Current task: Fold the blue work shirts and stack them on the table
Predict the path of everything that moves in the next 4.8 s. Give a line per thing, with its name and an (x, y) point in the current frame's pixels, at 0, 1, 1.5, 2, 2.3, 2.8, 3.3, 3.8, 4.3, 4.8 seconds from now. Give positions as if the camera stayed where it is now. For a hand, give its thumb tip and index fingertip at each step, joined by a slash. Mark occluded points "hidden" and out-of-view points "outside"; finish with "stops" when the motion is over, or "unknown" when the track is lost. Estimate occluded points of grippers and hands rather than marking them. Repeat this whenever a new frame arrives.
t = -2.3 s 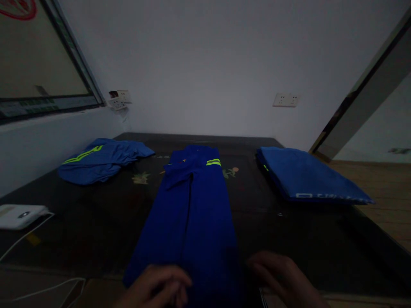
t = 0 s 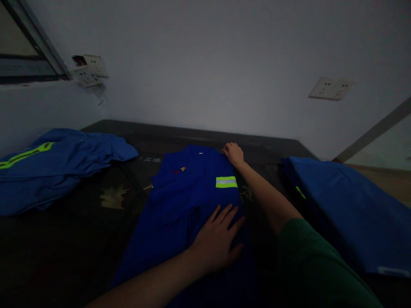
dark royal blue work shirt: (191, 218) (190, 235) (192, 244) (190, 243) (191, 245) (189, 248) (188, 249) (188, 249) (190, 245) (190, 244)
left hand: (246, 248)/(245, 219) (177, 199)/(185, 189) (188, 238)/(192, 207) (185, 243)/(192, 232) (189, 241)/(190, 239) (192, 249)/(196, 229) (198, 266)/(206, 236) (198, 277)/(206, 238) (199, 215)/(202, 203) (201, 208)/(203, 205)
right hand: (224, 149)/(225, 149) (204, 215)/(195, 217) (208, 205)/(204, 207) (200, 206)/(196, 199) (197, 203)/(198, 202) (193, 208)/(194, 202) (197, 198)/(196, 184) (204, 187)/(203, 173) (217, 187)/(211, 183) (218, 181)/(217, 172)

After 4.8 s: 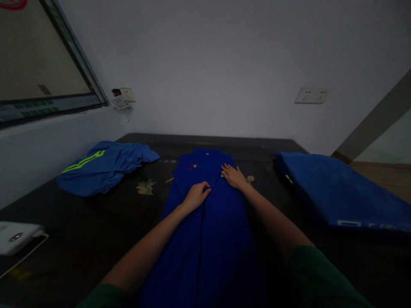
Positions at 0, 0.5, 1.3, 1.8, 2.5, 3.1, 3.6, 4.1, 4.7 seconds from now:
dark royal blue work shirt: (203, 214) (204, 215) (206, 213) (206, 213) (206, 213) (206, 215) (207, 217) (207, 226) (208, 237)
left hand: (210, 189)/(211, 188) (203, 203)/(205, 198) (207, 232)/(211, 214) (210, 272)/(225, 238) outside outside outside outside outside
right hand: (222, 173)/(220, 167) (203, 187)/(208, 188) (201, 184)/(204, 177) (198, 190)/(197, 179) (229, 228)/(223, 222) outside outside outside outside

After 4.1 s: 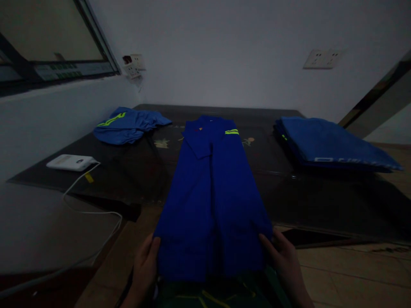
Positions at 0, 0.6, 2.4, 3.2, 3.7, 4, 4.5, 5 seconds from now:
dark royal blue work shirt: (212, 175) (213, 178) (224, 169) (221, 167) (223, 166) (223, 166) (221, 164) (220, 165)
left hand: (163, 230)/(168, 228) (156, 243)/(163, 229) (204, 127)/(201, 133) (197, 131)/(196, 126) (207, 141)/(206, 134) (187, 135)/(187, 135) (182, 163)/(183, 162) (182, 179)/(178, 175)
right hand: (258, 234)/(255, 228) (279, 242)/(269, 235) (250, 133)/(246, 134) (245, 131)/(244, 124) (237, 138)/(241, 134) (252, 139)/(253, 136) (268, 175)/(266, 171) (261, 182)/(258, 175)

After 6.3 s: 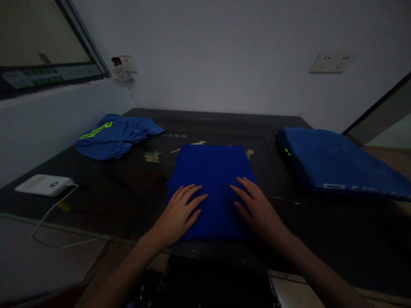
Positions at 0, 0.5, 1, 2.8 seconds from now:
left hand: (195, 210)/(204, 198) (192, 218)/(204, 202) (216, 231)/(227, 207) unknown
right hand: (237, 203)/(231, 189) (232, 206)/(227, 191) (224, 221)/(218, 197) (248, 163)/(241, 158)

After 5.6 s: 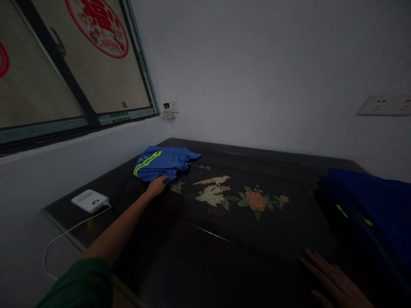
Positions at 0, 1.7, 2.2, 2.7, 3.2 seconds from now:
light blue work shirt with reflective stripe: (162, 163) outside (239, 274) outside (257, 298)
left hand: (164, 183)/(170, 177) (197, 206)/(196, 204) (197, 222)/(190, 226) (189, 189)/(187, 185) (188, 211)/(191, 212)

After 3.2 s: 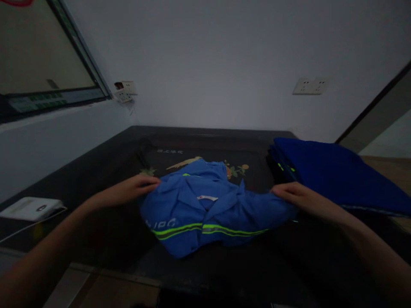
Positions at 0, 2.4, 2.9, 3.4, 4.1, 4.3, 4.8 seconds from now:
light blue work shirt with reflective stripe: (204, 214) (186, 161) (200, 189) (205, 199) (204, 208) stops

